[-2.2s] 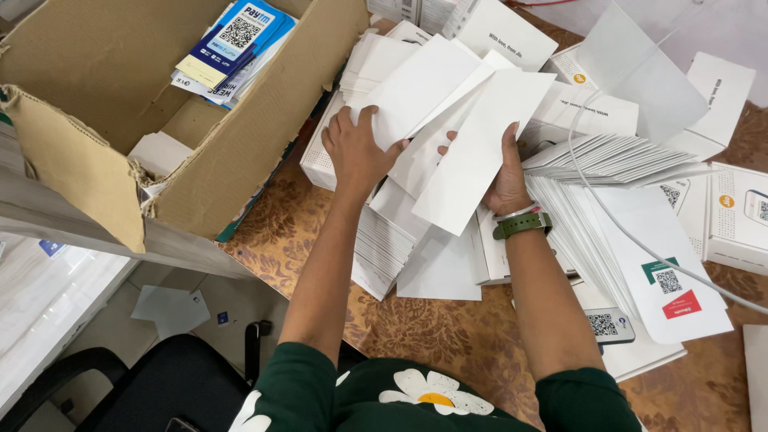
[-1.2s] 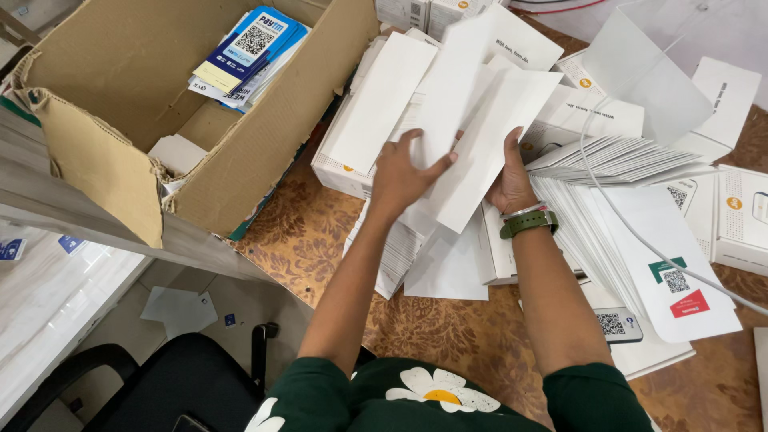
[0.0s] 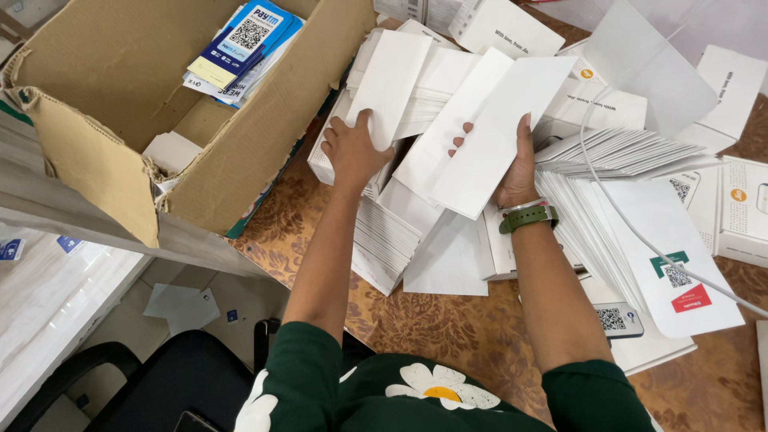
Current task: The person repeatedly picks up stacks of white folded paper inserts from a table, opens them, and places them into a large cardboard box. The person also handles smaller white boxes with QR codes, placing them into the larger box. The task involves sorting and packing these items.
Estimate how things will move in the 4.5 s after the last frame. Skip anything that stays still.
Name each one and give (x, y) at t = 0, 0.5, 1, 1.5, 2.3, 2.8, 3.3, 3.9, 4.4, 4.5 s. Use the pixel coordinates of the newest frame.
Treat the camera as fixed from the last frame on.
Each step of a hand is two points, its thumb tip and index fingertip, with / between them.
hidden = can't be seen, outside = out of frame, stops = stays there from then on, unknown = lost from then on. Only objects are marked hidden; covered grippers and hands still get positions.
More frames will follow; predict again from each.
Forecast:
fanned pile of white paper inserts: (422, 86) (422, 86) (422, 86) (422, 86) (422, 86) (448, 70) (448, 79) (428, 90) stops
left hand: (392, 151)/(363, 111) (492, 197)/(473, 153) (440, 190)/(418, 130) (404, 125)/(402, 103) (476, 235)/(497, 167) (422, 145)/(436, 60) (428, 136)/(436, 52) (402, 167)/(388, 111) (395, 158)/(381, 116) (395, 157)/(382, 118)
right hand: (533, 116)/(480, 115) (550, 123)/(486, 112) (565, 123)/(497, 103) (549, 121)/(492, 109) (551, 119)/(492, 108) (511, 122)/(476, 117) (501, 130)/(478, 121) (506, 115)/(481, 112) stops

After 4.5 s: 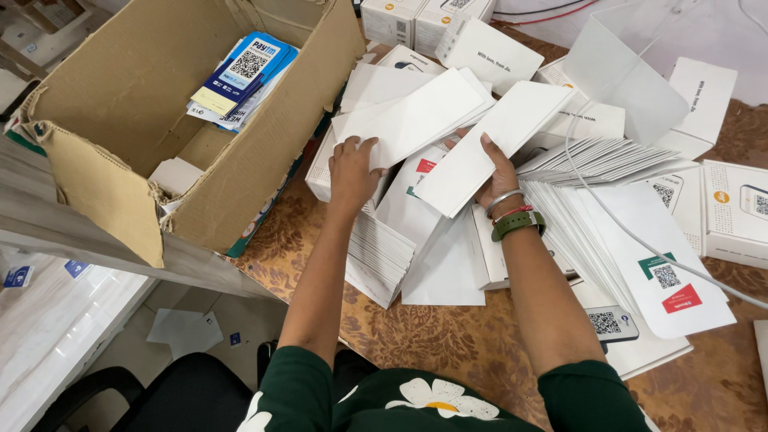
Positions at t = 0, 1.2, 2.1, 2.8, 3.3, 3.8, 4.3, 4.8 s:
fanned pile of white paper inserts: (410, 114) (415, 129) (415, 129) (416, 124) (408, 117) (394, 121) (411, 122) (403, 126)
left hand: (386, 175)/(372, 138) (353, 155)/(327, 140) (485, 230)/(486, 185) (404, 194)/(381, 140) (391, 177)/(371, 140) (458, 186)/(432, 146) (398, 190)/(373, 145) (445, 180)/(415, 157)
right hand: (484, 134)/(462, 131) (485, 129)/(462, 131) (518, 129)/(478, 126) (486, 136)/(468, 132) (486, 133)/(459, 135) (508, 129)/(472, 129) (480, 139)/(456, 137) (501, 131)/(467, 132)

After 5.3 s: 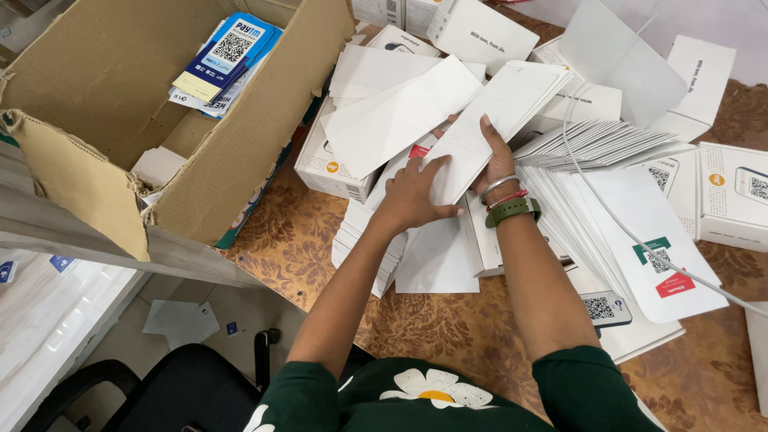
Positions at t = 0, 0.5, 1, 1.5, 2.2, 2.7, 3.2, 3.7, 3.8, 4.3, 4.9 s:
stack of white folded paper inserts: (493, 132) (480, 134) (481, 135) (481, 135) (468, 142) (468, 141) (487, 133) (473, 141) (470, 142) (480, 130) (496, 95)
fanned pile of white paper inserts: (398, 110) (404, 103) (406, 102) (400, 99) (401, 106) (398, 107) (393, 113) (397, 102) (399, 92) stops
left hand: (462, 218)/(447, 158) (388, 170)/(367, 117) (406, 159)/(363, 127) (411, 147)/(380, 126) (387, 164)/(361, 125) (381, 158)/(343, 131) (464, 184)/(428, 156) (389, 175)/(355, 130) (407, 168)/(365, 133) (456, 220)/(427, 159) (457, 207)/(428, 136)
right hand: (487, 116)/(463, 114) (479, 118)/(455, 117) (485, 116)/(463, 116) (485, 116)/(453, 119) (487, 124)/(453, 116) (486, 124)/(450, 119) (495, 112)/(451, 119) (476, 120)/(449, 121) (479, 121)/(455, 120) (474, 121)/(447, 121) (466, 113)/(442, 111)

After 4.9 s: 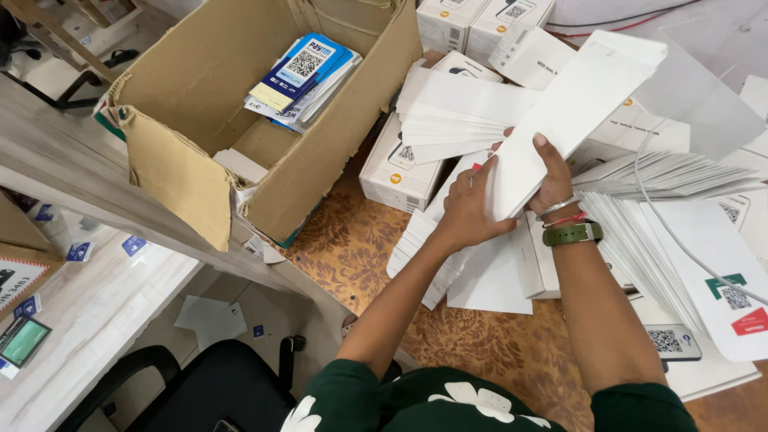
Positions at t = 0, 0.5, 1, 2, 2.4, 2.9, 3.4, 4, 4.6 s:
stack of white folded paper inserts: (569, 120) (445, 70) (414, 77) (396, 88) (369, 93) (282, 73) (201, 55) (245, 134) (257, 195)
left hand: (516, 228)/(491, 156) (429, 184)/(400, 106) (417, 188)/(398, 114) (423, 179)/(397, 91) (400, 167)/(381, 77) (308, 105)/(292, 31) (199, 49)/(230, 58) (199, 115)/(209, 122) (181, 111)/(196, 119)
right hand: (539, 136)/(509, 133) (405, 125)/(411, 97) (385, 118)/(428, 25) (366, 119)/(393, 60) (350, 138)/(372, 65) (341, 183)/(347, 85) (241, 120)/(239, 52) (245, 160)/(264, 127) (259, 220)/(258, 184)

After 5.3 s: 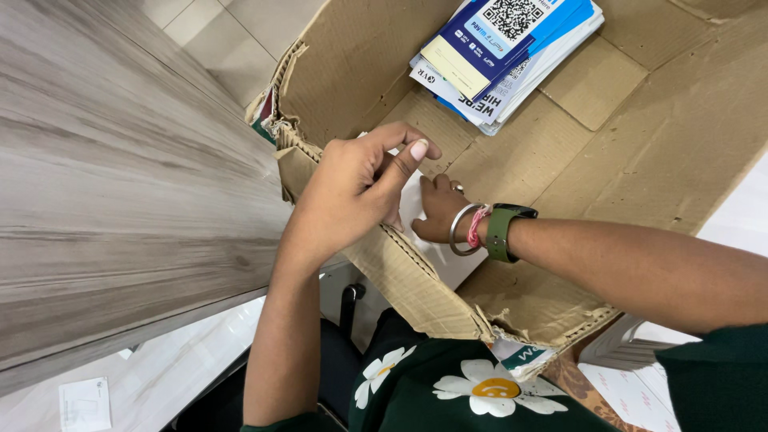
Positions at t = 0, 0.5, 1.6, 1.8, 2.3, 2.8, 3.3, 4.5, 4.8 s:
stack of white folded paper inserts: (426, 218) (431, 235) (494, 266) stops
fanned pile of white paper inserts: outside outside outside outside (765, 158) outside outside outside outside
left hand: (426, 147)/(432, 159) (420, 168)/(425, 168) (653, 220)/(646, 186) outside outside outside/(766, 114) (706, 256)/(704, 170) (750, 241)/(719, 187) outside
right hand: (416, 224)/(428, 177) (413, 219)/(413, 175) (737, 124)/(724, 95) outside outside outside outside outside outside

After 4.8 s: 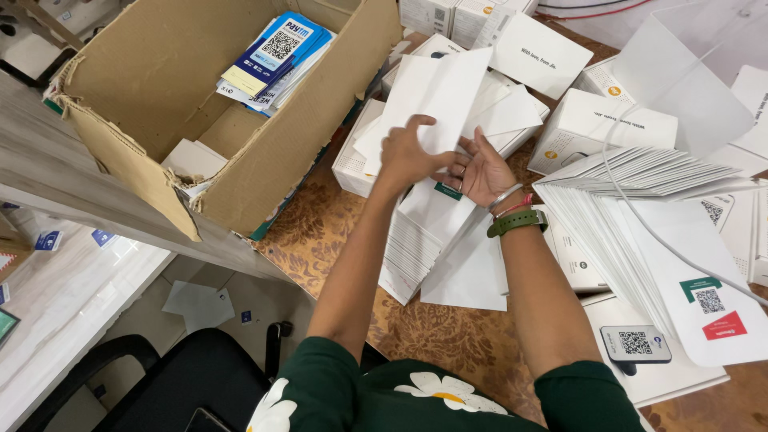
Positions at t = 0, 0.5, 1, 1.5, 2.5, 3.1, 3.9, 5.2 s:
fanned pile of white paper inserts: (462, 102) (425, 99) (415, 109) (415, 109) (415, 109) (415, 109) (425, 104) (419, 104)
thin stack of white folded paper inserts: (454, 106) (492, 132) (488, 129) (498, 129) (487, 127) (490, 121) (486, 137) (485, 133)
left hand: (451, 162)/(427, 122) (433, 164)/(402, 127) (450, 151)/(433, 122) (486, 206)/(474, 150) (449, 150)/(431, 134) (493, 185)/(474, 151) (410, 158)/(380, 129) (415, 166)/(390, 132)
right hand: (479, 124)/(447, 135) (480, 142)/(458, 130) (522, 113)/(469, 112) (526, 114)/(478, 106) (520, 111)/(471, 105) (517, 113)/(471, 112) (522, 119)/(476, 113) (527, 112)/(471, 110)

